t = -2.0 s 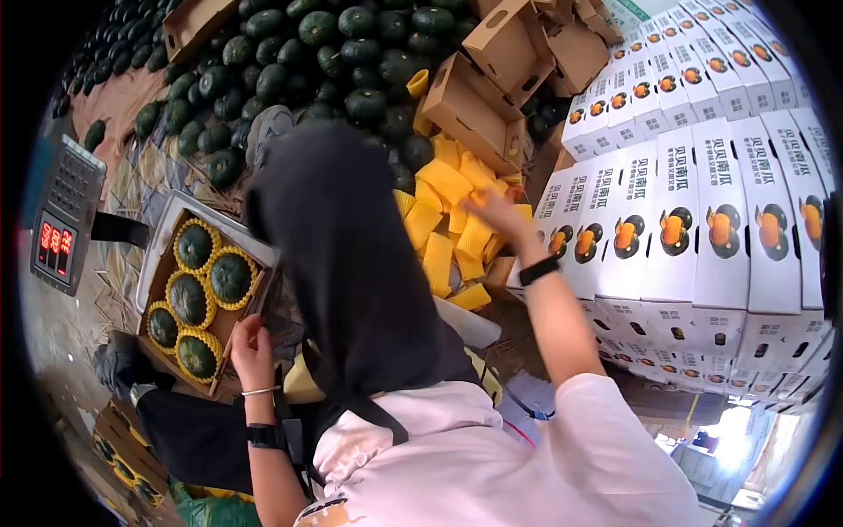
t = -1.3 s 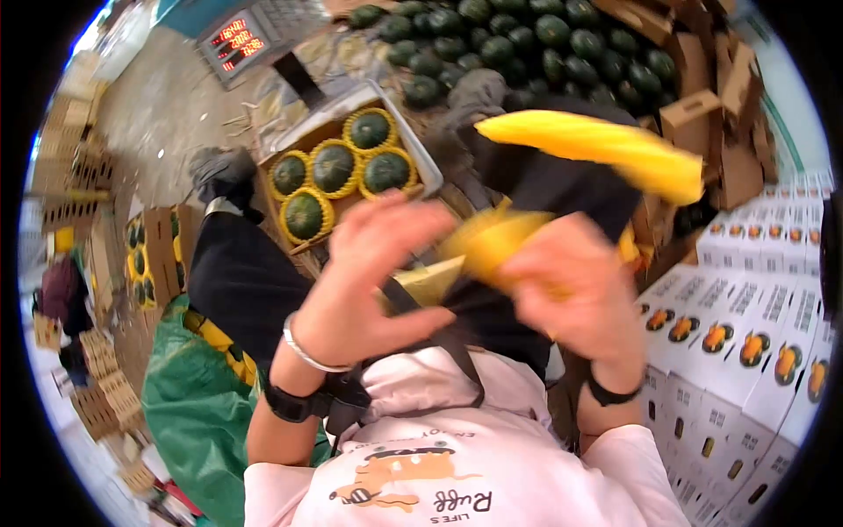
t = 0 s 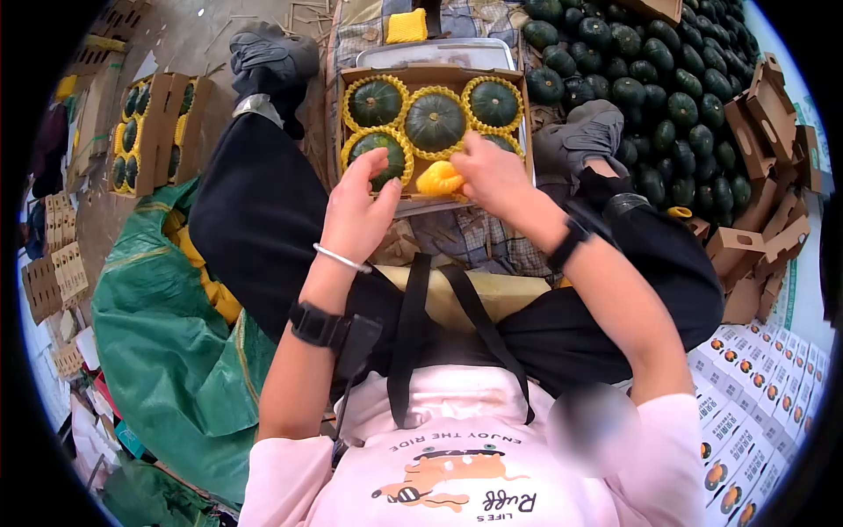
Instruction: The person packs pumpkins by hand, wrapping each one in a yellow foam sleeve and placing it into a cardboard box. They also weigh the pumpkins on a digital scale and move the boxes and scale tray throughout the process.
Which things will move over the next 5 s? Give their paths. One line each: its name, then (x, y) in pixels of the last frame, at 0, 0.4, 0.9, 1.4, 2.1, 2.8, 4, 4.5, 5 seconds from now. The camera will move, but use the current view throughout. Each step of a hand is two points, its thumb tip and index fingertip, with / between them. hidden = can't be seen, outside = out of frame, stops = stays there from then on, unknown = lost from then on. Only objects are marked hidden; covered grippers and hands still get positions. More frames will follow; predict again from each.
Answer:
cardboard box of wrapped pumpkins: (433, 134) (433, 134) (433, 134) (433, 134) (433, 134) (433, 134) (122, 136) (154, 108) (154, 108)
yellow foam sleeve: (440, 179) (449, 177) (440, 178) (440, 178) (455, 175) (433, 166) (109, 137) hidden hidden
yellow foam sleeve: (574, 257) (574, 257) (538, 242) (433, 283) (464, 98) (415, 74) (83, 139) hidden hidden
left hand: (398, 186)/(388, 155) (432, 221)/(444, 174) (458, 241)/(432, 183) (409, 235)/(431, 226) (450, 202)/(450, 157) (370, 143)/(354, 114) (107, 205)/(110, 200) (108, 176)/(116, 167) (470, 133)/(470, 121)
right hand: (459, 180)/(463, 169) (540, 186)/(547, 192) (533, 219)/(525, 204) (466, 268)/(453, 245) (482, 116)/(488, 95) (440, 99)/(431, 86) (752, 227)/(747, 223) (649, 328)/(657, 322) (667, 269)/(673, 269)

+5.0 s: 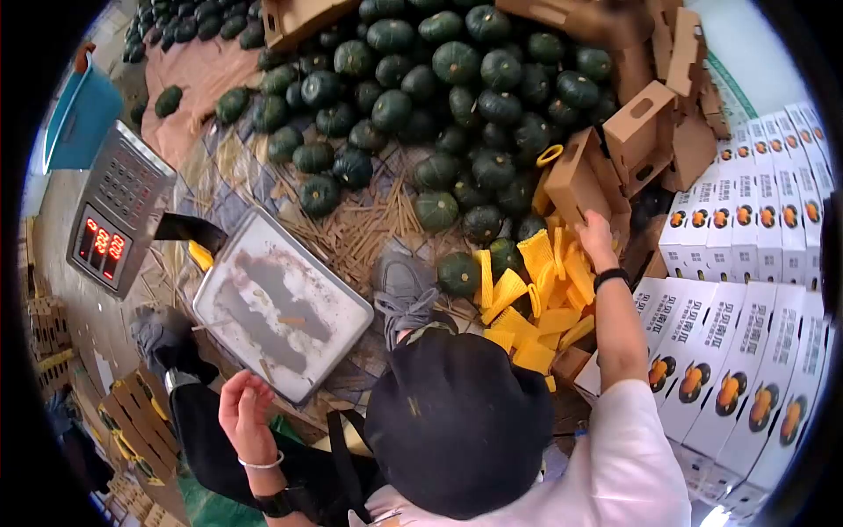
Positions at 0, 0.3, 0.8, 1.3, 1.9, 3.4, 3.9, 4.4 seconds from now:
open cardboard box: (587, 187) (388, 227) (281, 301) stops
green pumpkin: (436, 211) (429, 210) (417, 208) (262, 321) (233, 326) stops
green pumpkin: (352, 167) (352, 167) (352, 167) (346, 166) (281, 250) (286, 241) stops
green pumpkin: (312, 157) (312, 157) (312, 157) (312, 157) (312, 157) (312, 157) (312, 157) (275, 304)
green pumpkin: (437, 171) (437, 171) (437, 171) (437, 171) (437, 171) (312, 340) (266, 349) (240, 356)
green pumpkin: hidden hidden hidden hidden hidden (482, 168) (308, 286) (318, 290)
left hand: (245, 390)/(243, 372) (291, 316)/(277, 296) (239, 349)/(211, 329) (250, 312)/(246, 304) (249, 330)/(218, 310) (258, 324)/(305, 298) (287, 357)/(251, 335) (278, 319)/(240, 286)
right hand: (575, 229)/(584, 219) (419, 300)/(411, 294) (405, 222)/(415, 194) (342, 179)/(346, 149) (285, 226)/(286, 207) (467, 173)/(482, 144) (320, 312)/(288, 294) (357, 294)/(345, 277)

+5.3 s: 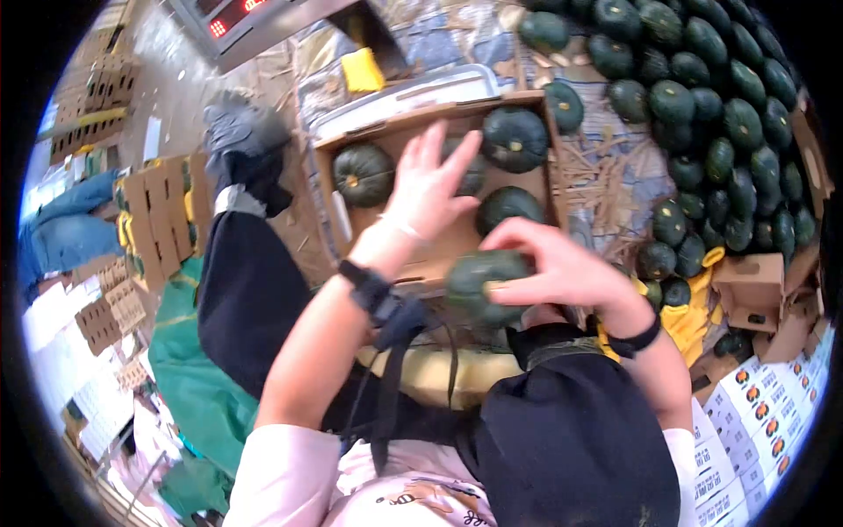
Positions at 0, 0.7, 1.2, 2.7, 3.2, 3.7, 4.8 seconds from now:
green pumpkin: (487, 287) (388, 232) (388, 232) (388, 232) (388, 232) (370, 398) (363, 243)
yellow foam sleeve: hidden hidden hidden (347, 457) (390, 260) (349, 387) (357, 243)
left hand: (459, 198)/(466, 136) (386, 287)/(391, 248) (362, 446)/(361, 438) (310, 434)/(328, 395) (361, 251)/(367, 250) (299, 365)/(354, 362) (264, 329)/(255, 329)
right hand: (493, 294)/(488, 251) (680, 329)/(687, 315) (685, 339)/(695, 330) (387, 464)/(383, 444) (392, 231)/(402, 222) (372, 376)/(367, 352) (366, 268)/(345, 221)

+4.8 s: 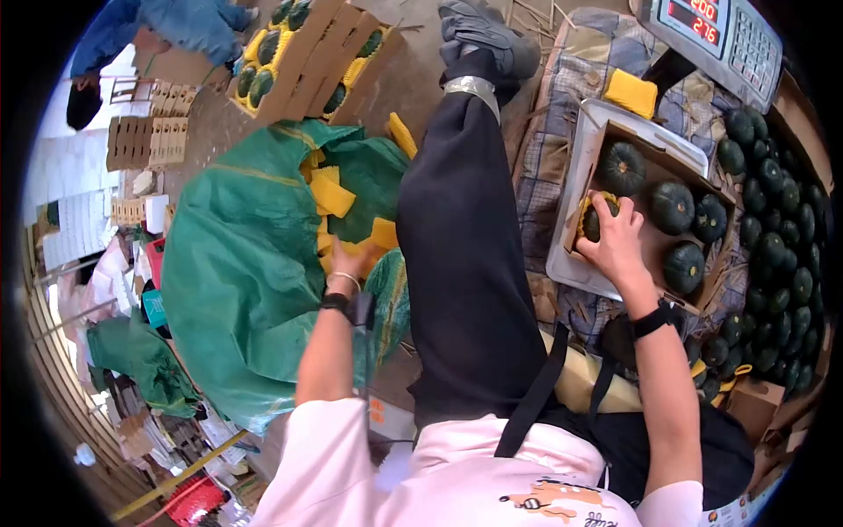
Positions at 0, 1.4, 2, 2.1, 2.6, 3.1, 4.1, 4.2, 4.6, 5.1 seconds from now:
green pumpkin: (620, 167) (620, 167) (620, 167) (620, 167) (623, 171) (629, 307) (641, 183) (630, 150) (617, 179) (616, 168)
green pumpkin: (599, 220) (617, 233) stops
yellow foam sleeve: (597, 217) (622, 234) stops
yellow foam sleeve: (345, 253) (582, 399) (620, 356) (622, 376) (628, 190) (632, 302) (636, 177) (628, 146) (618, 177) (616, 167)
yellow foam sleeve: hidden hidden hidden hidden (595, 311) (595, 311) (595, 311) (595, 311) (595, 311) (570, 304)
yellow foam sleeve: hidden hidden (482, 149) (530, 208) (517, 177) stops
left hand: (364, 240)/(349, 234) (614, 360)/(621, 350) (605, 345)/(630, 313) (621, 361)/(652, 318) (619, 176)/(618, 177) (607, 237)/(649, 247) (588, 216)/(571, 196) (583, 212)/(577, 202) (582, 213)/(578, 204) (580, 209)/(571, 181)
right hand: (587, 242)/(597, 194) (648, 361)/(657, 348) (647, 379)/(665, 368) (641, 417)/(658, 385) (636, 157)/(643, 152) (695, 260)/(677, 273) (621, 208)/(644, 163) (612, 178)/(626, 136) (594, 200)/(606, 156) (581, 317)/(581, 296)

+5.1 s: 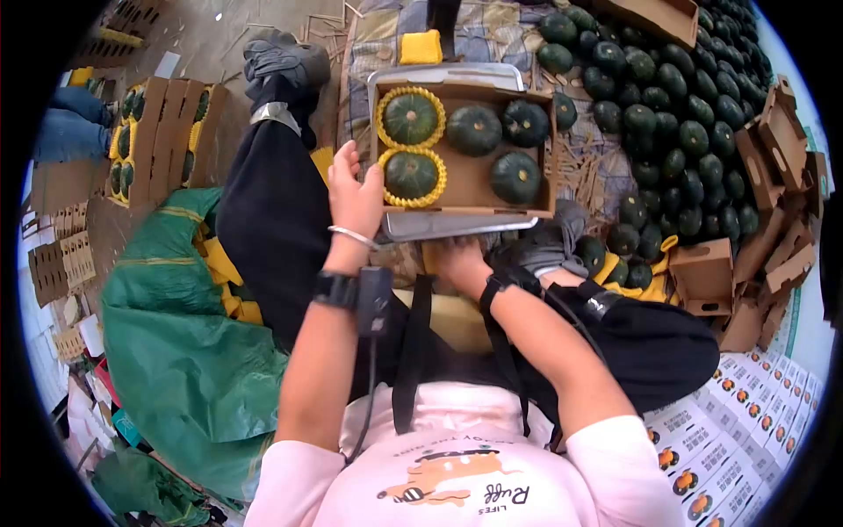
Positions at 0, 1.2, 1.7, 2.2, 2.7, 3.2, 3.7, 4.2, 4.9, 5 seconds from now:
green pumpkin: (474, 129) (474, 129) (474, 129) (456, 231) (425, 252) (461, 142) stops
yellow foam sleeve: (432, 257) (436, 269) (482, 146) (456, 219) (426, 249) (457, 141) (467, 141) stops
yellow foam sleeve: (323, 162) (323, 162) (323, 162) (323, 162) (323, 162) (323, 162) (333, 167) (464, 265) (515, 272) (497, 275)
left hand: (369, 167)/(354, 148) (420, 263)/(424, 219) (461, 137)/(463, 143) (399, 175)/(445, 169) (408, 273)/(387, 204) (346, 151)/(344, 145) (348, 182)/(328, 181) (463, 278)/(468, 254) (484, 271)/(484, 220) (490, 262)/(490, 211)
right hand: (448, 264)/(442, 246) (484, 289)/(496, 267) (486, 114)/(494, 109) (499, 169)/(494, 181) (456, 294)/(455, 193) (440, 174)/(448, 124) (472, 173)/(479, 131) (483, 252)/(488, 202) (532, 277)/(546, 268) (527, 298)/(538, 279)

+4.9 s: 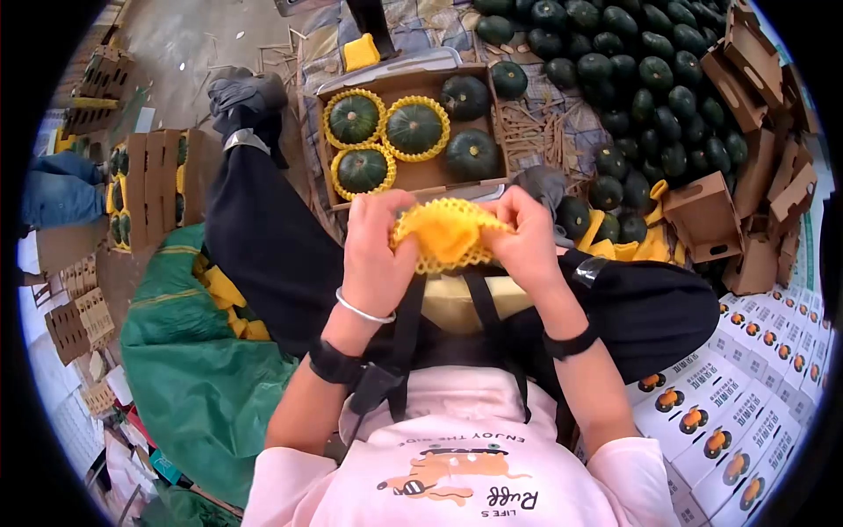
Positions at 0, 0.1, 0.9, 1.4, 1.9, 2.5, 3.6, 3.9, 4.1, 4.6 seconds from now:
green pumpkin: (472, 154) (472, 154) (429, 217) (426, 240) (416, 227) (447, 148) (453, 146) (453, 146) (453, 146) hidden
yellow foam sleeve: (449, 233) (421, 237) (424, 197) (425, 239) (403, 224) (438, 146) (453, 147) (453, 147) (453, 147) hidden
yellow foam sleeve: hidden hidden hidden hidden hidden hidden (397, 248) (399, 245) (427, 220) (469, 127)
left hand: (422, 240)/(411, 190) (416, 227)/(413, 181) (388, 169)/(407, 165) (409, 257)/(404, 200) (434, 260)/(383, 187) (238, 283)/(232, 280) (396, 257)/(393, 234) (373, 222)/(394, 196) (386, 219)/(380, 179) (444, 127)/(454, 132)
right hand: (480, 238)/(491, 226) (467, 258)/(476, 236) (457, 173)/(470, 177) (449, 257)/(446, 188) (412, 270)/(398, 202) (446, 174)/(442, 130) (422, 238)/(427, 215) (427, 242)/(412, 222) (452, 220)/(463, 203) (483, 86)/(480, 88)

